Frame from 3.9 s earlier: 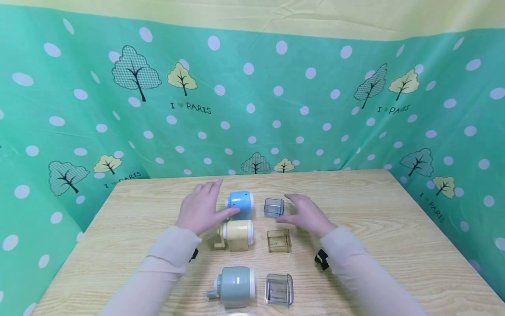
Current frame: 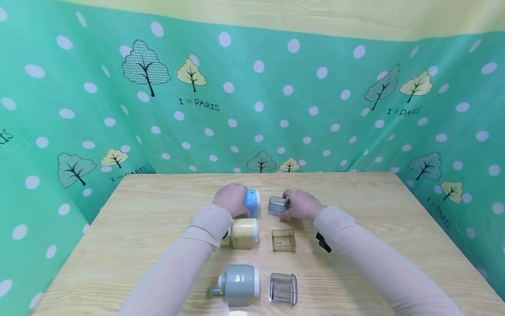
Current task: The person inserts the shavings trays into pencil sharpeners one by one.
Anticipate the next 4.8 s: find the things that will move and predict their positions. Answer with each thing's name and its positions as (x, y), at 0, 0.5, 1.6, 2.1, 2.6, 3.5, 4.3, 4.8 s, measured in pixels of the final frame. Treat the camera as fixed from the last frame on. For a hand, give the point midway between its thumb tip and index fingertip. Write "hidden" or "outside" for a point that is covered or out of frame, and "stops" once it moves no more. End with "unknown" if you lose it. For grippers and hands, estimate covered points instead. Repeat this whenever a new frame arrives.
clear blue-gray shavings tray: (278, 206) (271, 206) (266, 205) (265, 206) stops
right hand: (279, 210) (271, 208) (262, 209) (261, 210) (259, 210) (255, 208) stops

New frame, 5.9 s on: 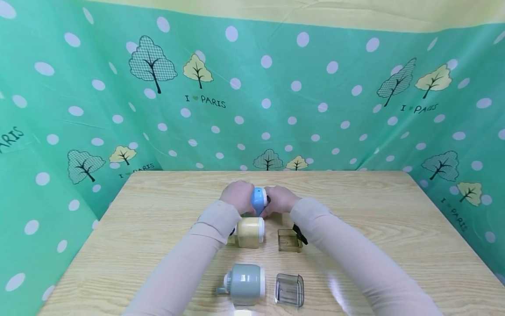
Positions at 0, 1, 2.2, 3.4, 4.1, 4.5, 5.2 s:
left hand: (250, 206) (251, 204) (268, 196) (263, 216) (262, 220) (263, 222) (263, 225)
right hand: (258, 209) (259, 205) (271, 195) (287, 229) (291, 237) (291, 240) (289, 243)

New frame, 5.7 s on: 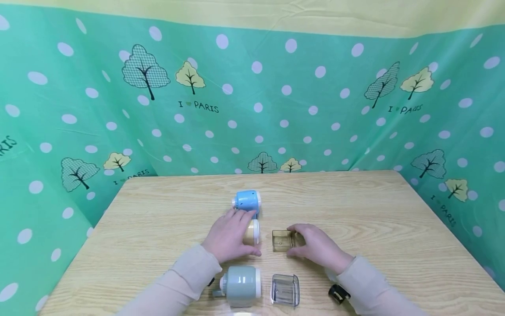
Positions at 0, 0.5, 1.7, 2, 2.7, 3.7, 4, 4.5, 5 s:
clear amber shavings tray: (284, 241) (284, 241) (284, 240) (283, 240) (279, 239) (275, 238) (273, 238) (270, 238) (269, 238)

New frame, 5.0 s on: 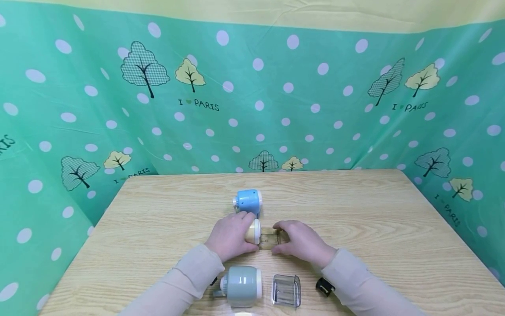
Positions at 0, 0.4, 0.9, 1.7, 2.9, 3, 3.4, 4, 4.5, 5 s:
right hand: (269, 242) (269, 242) (266, 241) (264, 239) (259, 240) stops

